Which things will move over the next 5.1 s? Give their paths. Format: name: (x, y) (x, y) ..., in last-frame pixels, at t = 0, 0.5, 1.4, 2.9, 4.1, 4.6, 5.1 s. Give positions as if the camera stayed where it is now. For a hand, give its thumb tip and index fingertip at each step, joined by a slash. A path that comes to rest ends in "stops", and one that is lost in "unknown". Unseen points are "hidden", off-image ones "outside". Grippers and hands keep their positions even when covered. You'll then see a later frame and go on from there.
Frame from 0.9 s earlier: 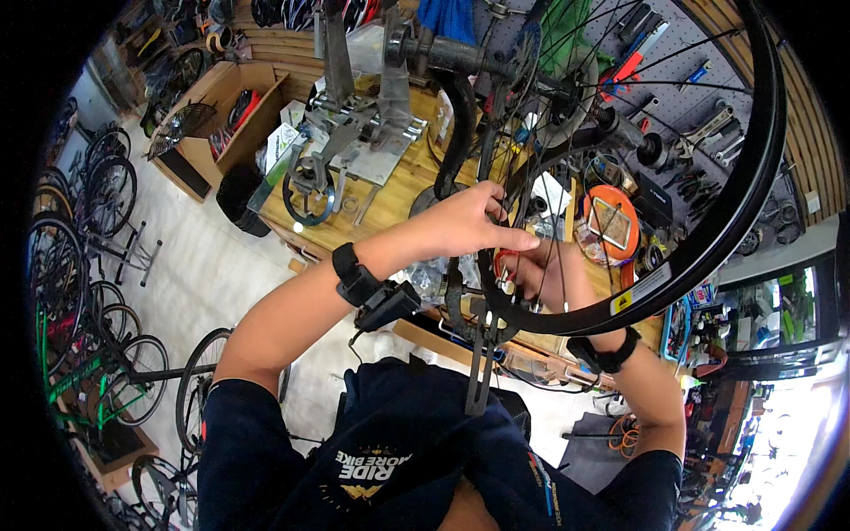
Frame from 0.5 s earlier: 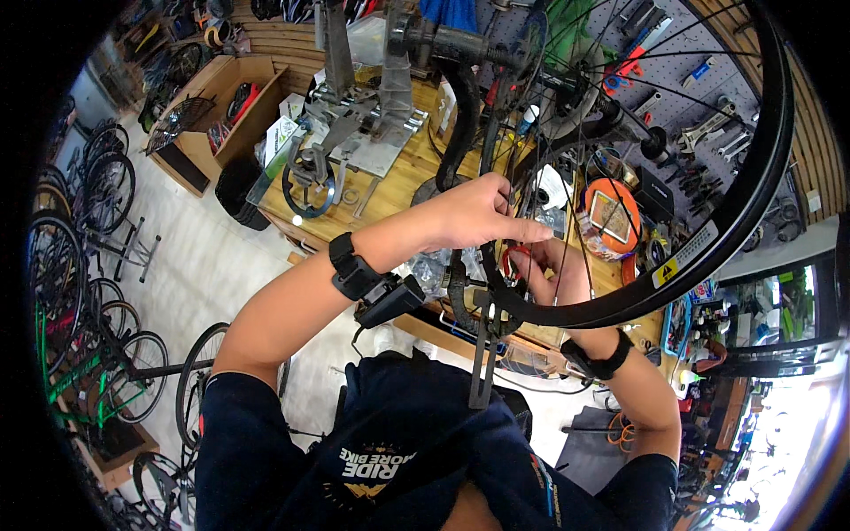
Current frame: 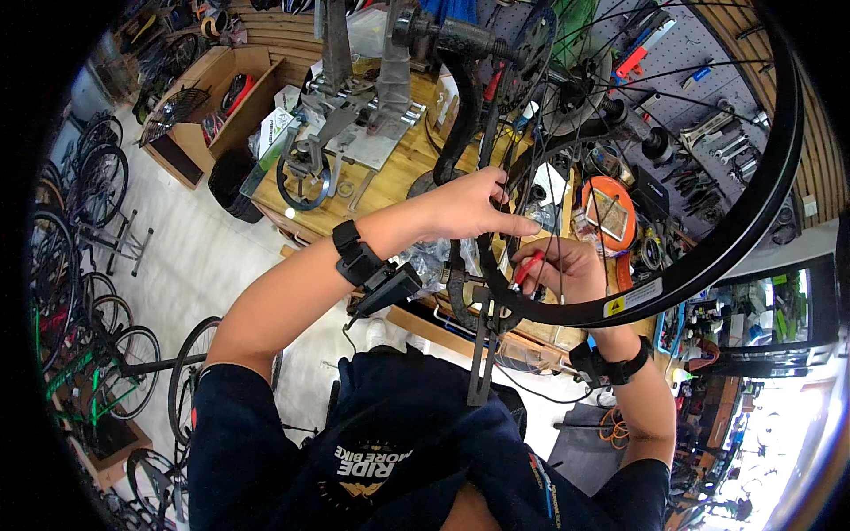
black spoked bicycle wheel: (631, 130) (633, 135) (637, 144) (613, 172) (613, 172) (613, 172) (597, 172)
red spoke wrench: (529, 267) (520, 258) (512, 257) (507, 245) (520, 252) (517, 245) (506, 243)
left hand: (529, 230)/(504, 181) (535, 232)/(504, 184) (523, 230)/(501, 185) (520, 258)/(522, 235) (524, 265)/(537, 249) (541, 268)/(528, 251) (529, 247)/(516, 241)
right hand: (530, 262)/(520, 262) (519, 253)/(511, 253) (511, 268)/(500, 250) (561, 283)/(556, 266) (555, 296)/(549, 281) (555, 296)/(548, 281) (546, 279)/(539, 260)

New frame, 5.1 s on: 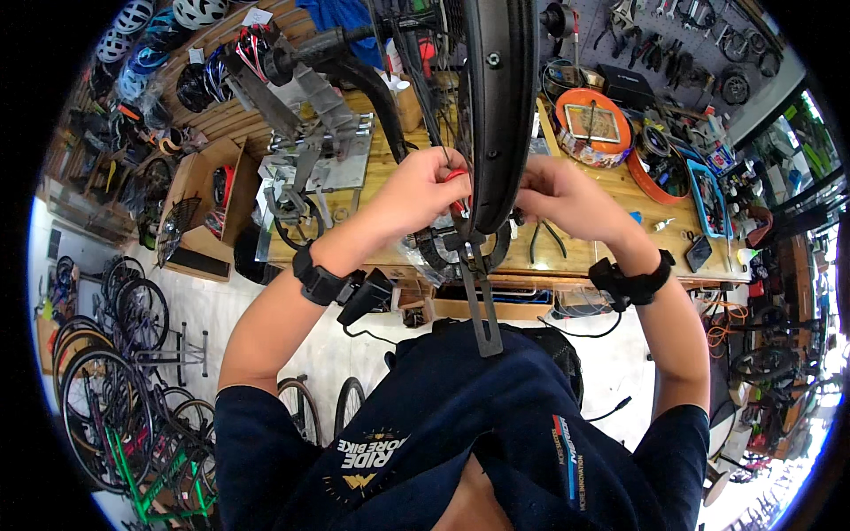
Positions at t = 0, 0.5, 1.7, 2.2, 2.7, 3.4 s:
black spoked bicycle wheel: (489, 73) (493, 69) (469, 62) stops
red spoke wrench: (458, 186) (473, 132) (553, 163) (563, 183) (566, 239) hidden
left hand: (479, 178)/(470, 180) (449, 125)/(443, 127) unknown
right hand: (512, 201)/(501, 187) (476, 128)/(485, 133) (550, 157)/(554, 163) (561, 174)/(564, 181) (565, 229)/(565, 235) (562, 237)/(564, 235)

